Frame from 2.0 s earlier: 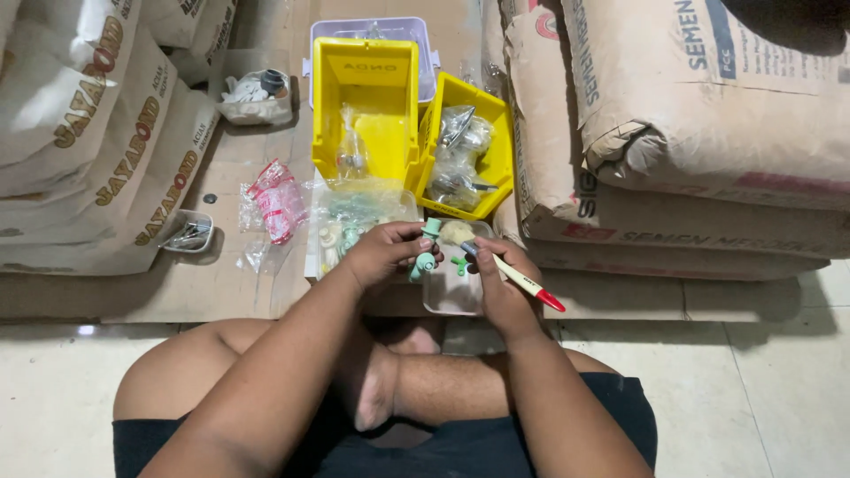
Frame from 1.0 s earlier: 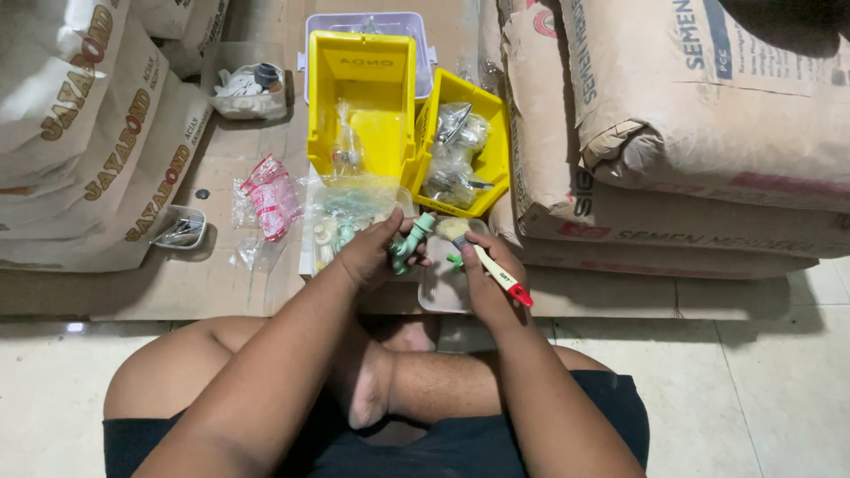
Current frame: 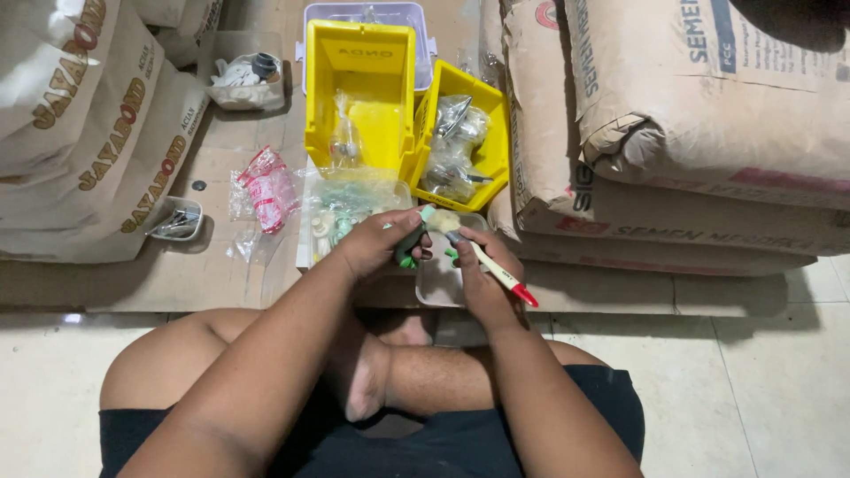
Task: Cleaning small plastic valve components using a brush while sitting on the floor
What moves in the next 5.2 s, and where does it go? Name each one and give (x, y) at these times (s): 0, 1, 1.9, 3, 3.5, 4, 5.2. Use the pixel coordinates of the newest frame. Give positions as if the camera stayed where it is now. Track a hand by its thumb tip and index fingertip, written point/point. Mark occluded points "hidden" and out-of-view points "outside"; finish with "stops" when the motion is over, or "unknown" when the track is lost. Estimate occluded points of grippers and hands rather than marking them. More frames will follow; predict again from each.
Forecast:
left hand: (421, 217)/(428, 209) (432, 236)/(432, 213) (427, 232)/(427, 215) stops

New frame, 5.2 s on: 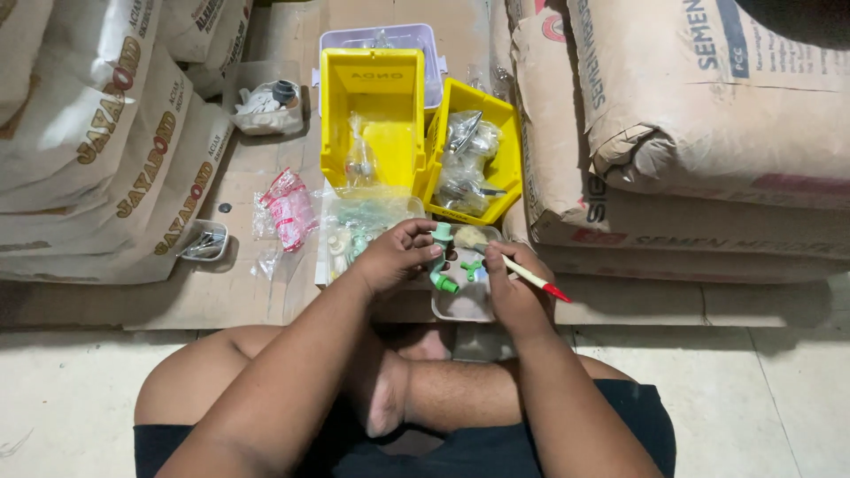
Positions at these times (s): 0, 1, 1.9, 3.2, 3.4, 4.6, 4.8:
paintbrush with red-tipped cream handle: (513, 266) (496, 272) (508, 277) (502, 268) (497, 277) (502, 266) (506, 275)
right hand: (493, 247)/(491, 242) (477, 254)/(480, 249) (492, 256)/(489, 259) (484, 250)/(486, 249) (478, 257)/(480, 251) (481, 244)/(482, 246) (487, 252)/(483, 248)

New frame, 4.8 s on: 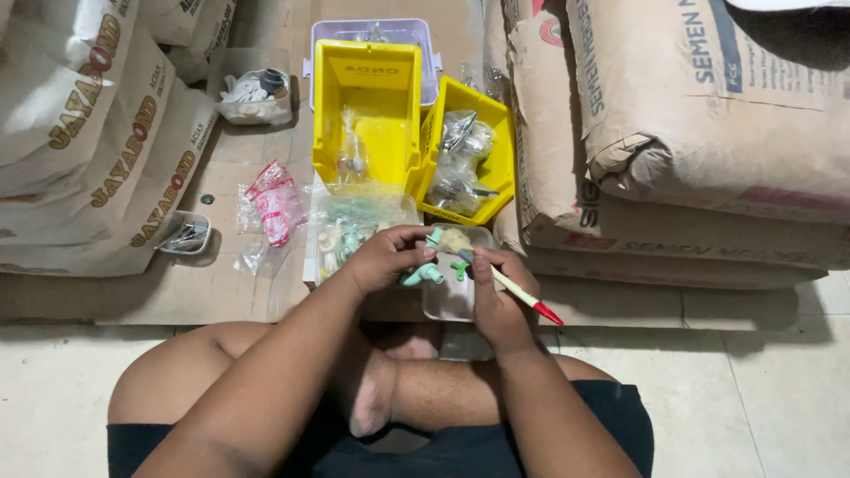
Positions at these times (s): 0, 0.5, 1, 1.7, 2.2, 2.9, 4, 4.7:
mint green plastic faucet: (426, 262) (427, 255) (424, 260) (429, 254) (442, 249) (448, 264) (442, 264) (440, 260)
paintbrush with red-tipped cream handle: (501, 278) (499, 268) (493, 277) (500, 283) (510, 272) (521, 278) (523, 284) (524, 286)
left hand: (436, 254)/(437, 231) (427, 247)/(436, 229) (431, 241)/(443, 225) (428, 241)/(437, 224) (444, 253)/(442, 224) (448, 258)/(446, 227) (450, 260)/(456, 228) (451, 266)/(448, 237)
right hand: (482, 254)/(478, 250) (481, 249)/(478, 247) (473, 255)/(472, 252) (484, 259)/(480, 252) (495, 249)/(489, 248) (501, 256)/(496, 257) (504, 261)/(498, 260) (505, 263)/(506, 260)

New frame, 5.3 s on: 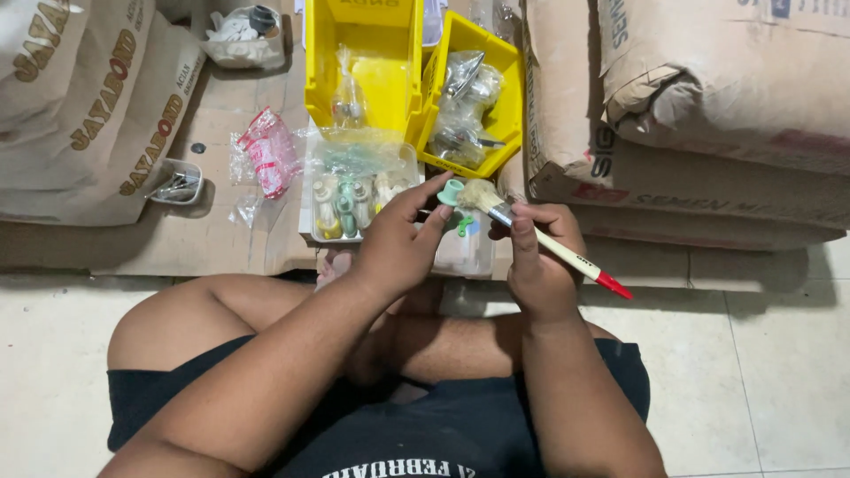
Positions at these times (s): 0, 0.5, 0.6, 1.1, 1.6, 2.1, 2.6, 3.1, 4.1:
paintbrush with red-tipped cream handle: (542, 239) (537, 233) (543, 235) (537, 242) (537, 236) (522, 249) (525, 249) (533, 238) (540, 240)
left hand: (445, 205)/(450, 170) (441, 205)/(450, 170) (440, 206)/(449, 172) (445, 220)/(445, 174) (446, 226)/(446, 178) (446, 225)/(443, 178) (439, 214)/(444, 170) (436, 216)/(448, 168) (445, 210)/(456, 182)
right hand: (535, 211)/(527, 207) (513, 204)/(513, 207) (529, 205)/(522, 210) (514, 214)/(507, 215) (507, 214)/(505, 217) (494, 223)/(502, 220) (504, 223)/(502, 220) (509, 214)/(506, 219) (516, 206)/(504, 207)

